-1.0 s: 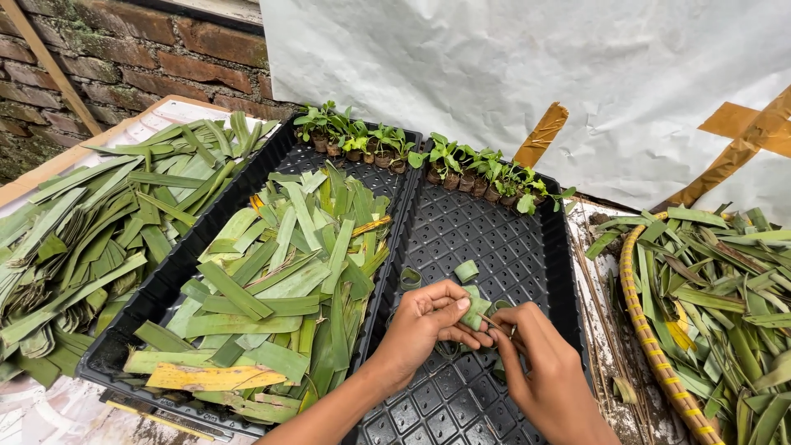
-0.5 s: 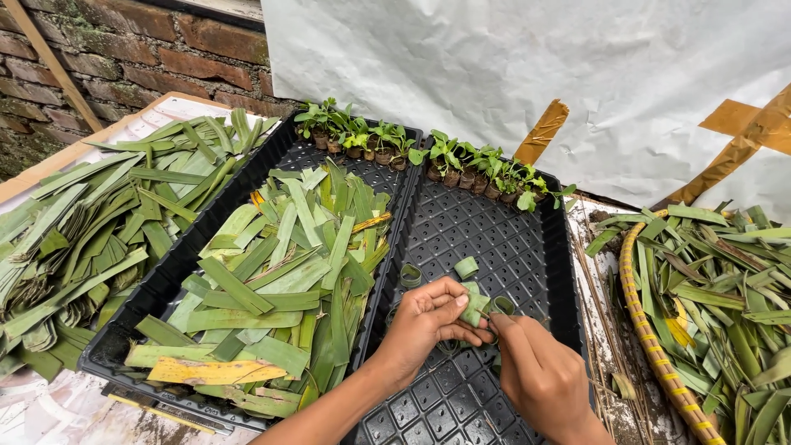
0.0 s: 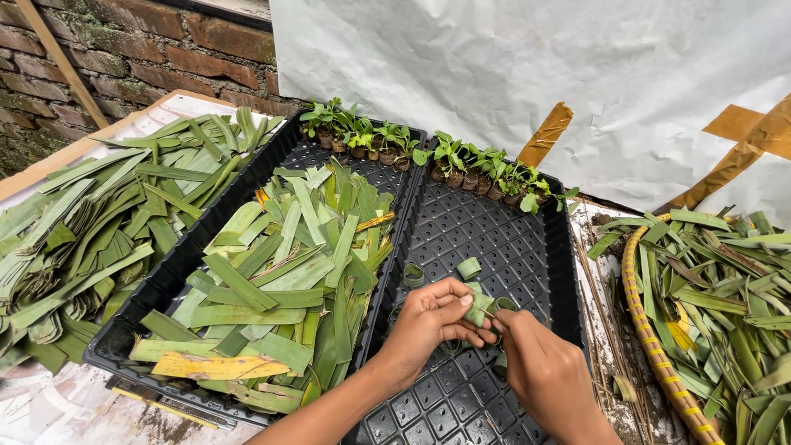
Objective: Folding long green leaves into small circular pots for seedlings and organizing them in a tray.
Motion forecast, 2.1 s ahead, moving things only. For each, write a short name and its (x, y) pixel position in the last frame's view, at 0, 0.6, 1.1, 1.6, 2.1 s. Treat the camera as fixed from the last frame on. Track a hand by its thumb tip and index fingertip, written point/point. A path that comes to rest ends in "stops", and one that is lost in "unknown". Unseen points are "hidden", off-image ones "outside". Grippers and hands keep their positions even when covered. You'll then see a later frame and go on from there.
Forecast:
left hand: (474, 300)/(477, 308) (487, 310)/(490, 299) (490, 314)/(483, 313) (493, 317)/(485, 317) (493, 320)/(489, 319)

